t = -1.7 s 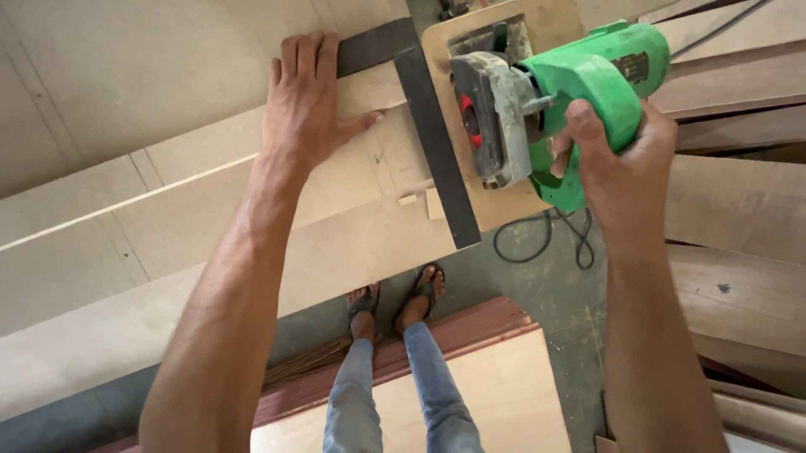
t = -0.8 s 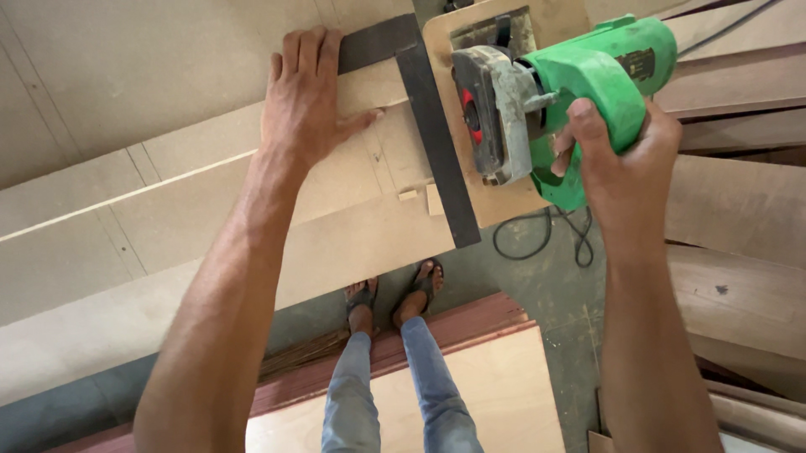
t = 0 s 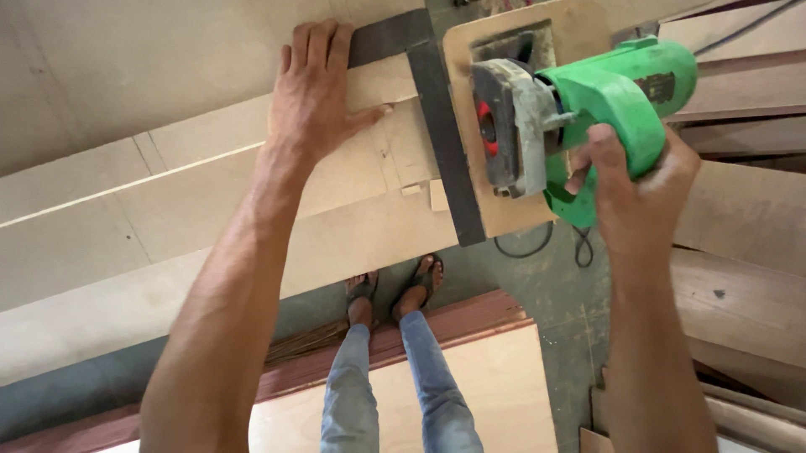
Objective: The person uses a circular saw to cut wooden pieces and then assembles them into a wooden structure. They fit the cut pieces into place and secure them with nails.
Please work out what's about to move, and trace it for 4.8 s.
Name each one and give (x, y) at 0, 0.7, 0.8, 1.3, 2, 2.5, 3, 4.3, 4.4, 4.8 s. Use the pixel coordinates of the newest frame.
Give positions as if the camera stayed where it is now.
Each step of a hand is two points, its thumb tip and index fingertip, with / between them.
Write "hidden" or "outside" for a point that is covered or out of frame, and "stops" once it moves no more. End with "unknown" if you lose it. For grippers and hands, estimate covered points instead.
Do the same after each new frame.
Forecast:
green circular saw: (573, 120) (570, 107) (569, 104) (604, 113) (574, 109) (569, 96) (564, 78) (588, 230) (579, 227) (569, 248)
black metal try square: (437, 108) (437, 108) (436, 108) (436, 109) (441, 105) (442, 110) (439, 119) (480, 164) stops
cut wooden strip: hidden hidden hidden hidden hidden hidden hidden (525, 110) (525, 110) (512, 100)
left hand: (383, 114)/(342, 24) (383, 114)/(344, 23) (384, 114)/(344, 22) (381, 113)/(343, 23) (385, 116)/(346, 22) (386, 119)/(347, 27) (386, 127)/(350, 37) (573, 288)/(566, 277) (530, 234)/(529, 235) (487, 129)/(474, 103)
right hand: (597, 127)/(591, 133) (594, 106)/(584, 112) (594, 103)/(583, 112) (642, 118)/(627, 143) (596, 115)/(581, 141) (593, 96)/(581, 126) (588, 78)/(581, 91) (645, 236)/(629, 236) (632, 237)/(616, 237) (601, 279)/(594, 271)

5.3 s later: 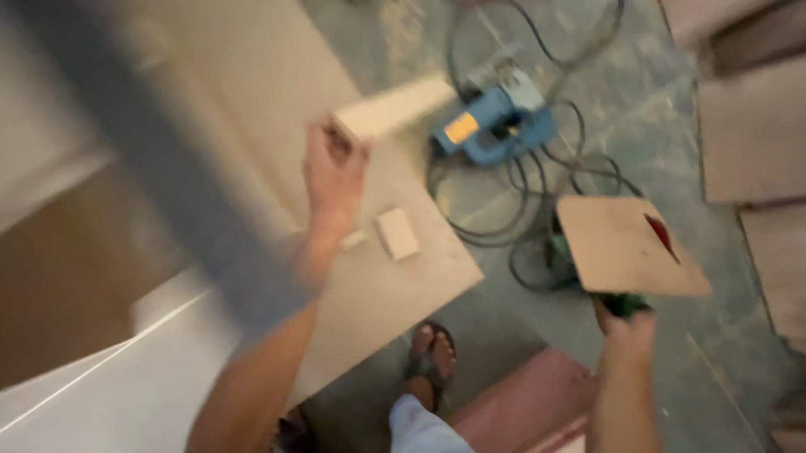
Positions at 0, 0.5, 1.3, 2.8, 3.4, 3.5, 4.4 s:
green circular saw: (620, 254) (574, 281) (366, 403) hidden hidden hidden hidden
cut wooden strip: (395, 108) outside (136, 416) (59, 381) (61, 371) (63, 369) (57, 362)
left hand: (367, 136)/(345, 123) outside (87, 450)/(110, 426) (113, 407)/(82, 417) stops
right hand: (654, 285)/(636, 268) (32, 435)/outside (160, 419)/(134, 389) (95, 375)/(50, 378) (99, 368)/(54, 371) (98, 367)/(55, 371) (93, 364)/(50, 369)

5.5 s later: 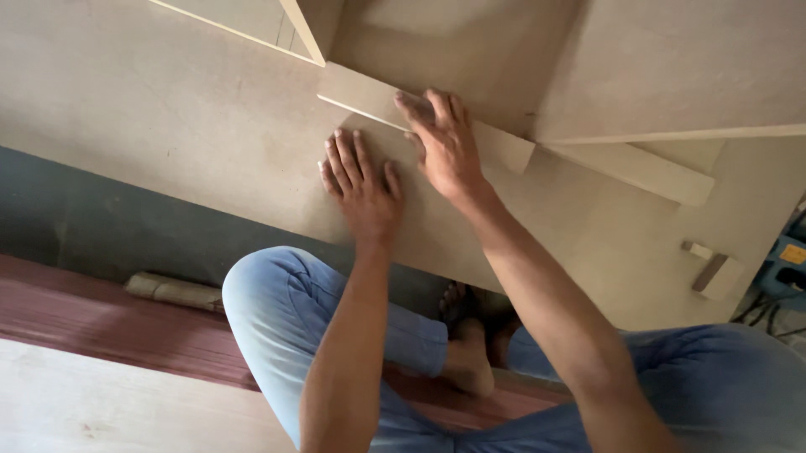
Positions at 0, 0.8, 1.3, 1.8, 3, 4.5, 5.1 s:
cut wooden strip: (426, 117) (434, 117) (430, 123) (426, 117) (433, 111) (445, 140) (432, 135)
left hand: (390, 161)/(355, 132) (390, 162)/(355, 133) (388, 162)/(354, 132) (387, 161)/(353, 132) (386, 161)/(352, 131) (404, 153)/(361, 117) (400, 150)/(359, 117)
right hand: (411, 134)/(400, 95) (415, 132)/(400, 95) (414, 136)/(403, 100) (413, 134)/(397, 98) (414, 126)/(399, 86) (508, 170)/(513, 166) (506, 168)/(511, 169)

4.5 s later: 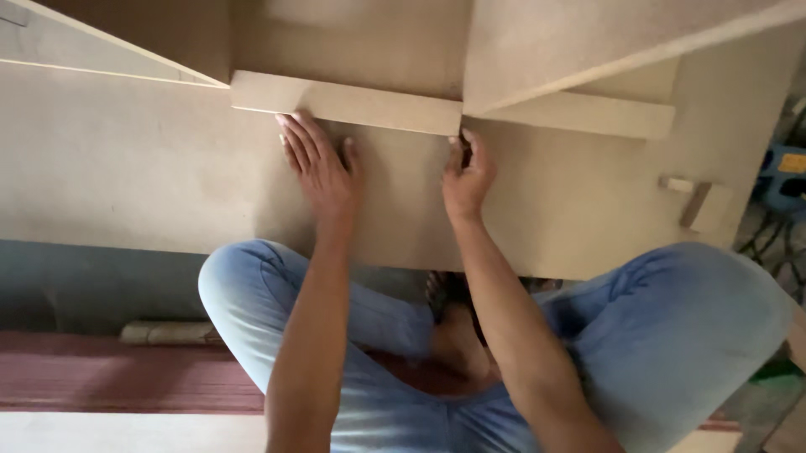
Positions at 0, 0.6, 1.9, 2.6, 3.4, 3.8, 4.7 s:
cut wooden strip: (346, 103) (340, 101) (354, 70) stops
left hand: (348, 138)/(297, 111) (344, 136)/(295, 111) (341, 143)/(300, 103) (417, 183)/(419, 162) (416, 201)/(416, 199) (406, 194)/(406, 193) (403, 198)/(395, 193)
right hand: (456, 136)/(460, 131) (453, 134)/(459, 134) (451, 136)/(454, 126) (431, 182)/(428, 173) (432, 189)/(425, 193) (428, 194)/(417, 197) (415, 197)/(411, 203)

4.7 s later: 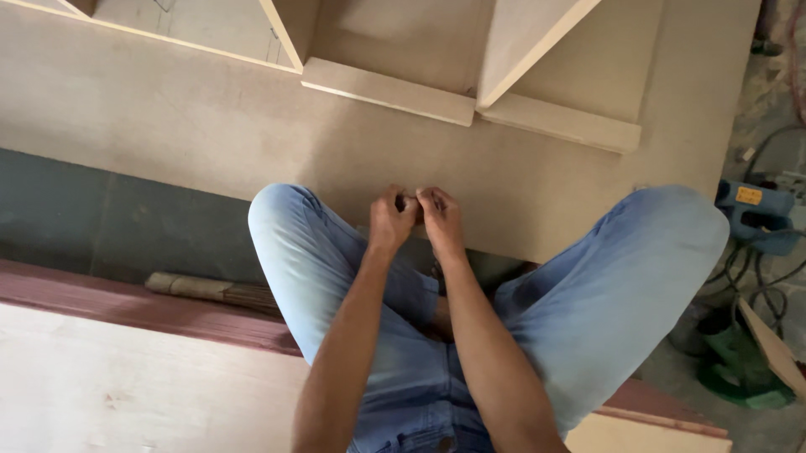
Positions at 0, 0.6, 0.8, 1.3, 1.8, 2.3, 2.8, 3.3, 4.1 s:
left hand: (411, 197)/(405, 193) (411, 196)/(404, 193) (410, 196)/(405, 191) (403, 190)/(408, 195) (403, 188)/(406, 191) (399, 186)/(404, 193) (409, 181)/(412, 189) (410, 182)/(414, 187) (413, 189)/(413, 193)
right hand: (421, 193)/(418, 200) (426, 191)/(421, 196) (426, 193)/(417, 194) (418, 198)/(409, 189) (416, 198)/(408, 188) (471, 142)/(467, 136) (465, 119)/(461, 118) (462, 120)/(458, 120) (457, 123)/(454, 121)

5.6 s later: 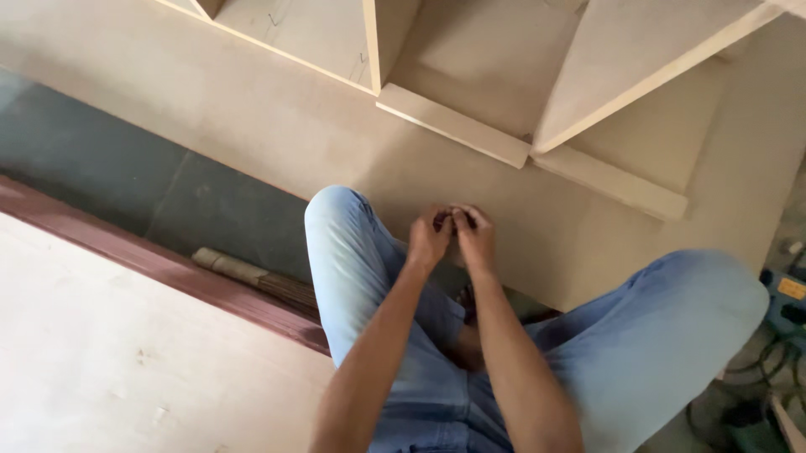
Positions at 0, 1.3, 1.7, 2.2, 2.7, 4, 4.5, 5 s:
left hand: (449, 217)/(448, 210) (442, 221)/(443, 214) (444, 220)/(444, 215) (444, 220)/(444, 214) (443, 218)/(441, 213) (439, 213)/(431, 213) (443, 209)/(439, 209) (444, 208)/(438, 207)
right hand: (458, 211)/(457, 208) (455, 220)/(451, 224) (457, 220)/(451, 219) (455, 221)/(449, 219) (456, 219)/(448, 218) (454, 210)/(447, 210) (461, 205)/(453, 207) (462, 205)/(454, 207)

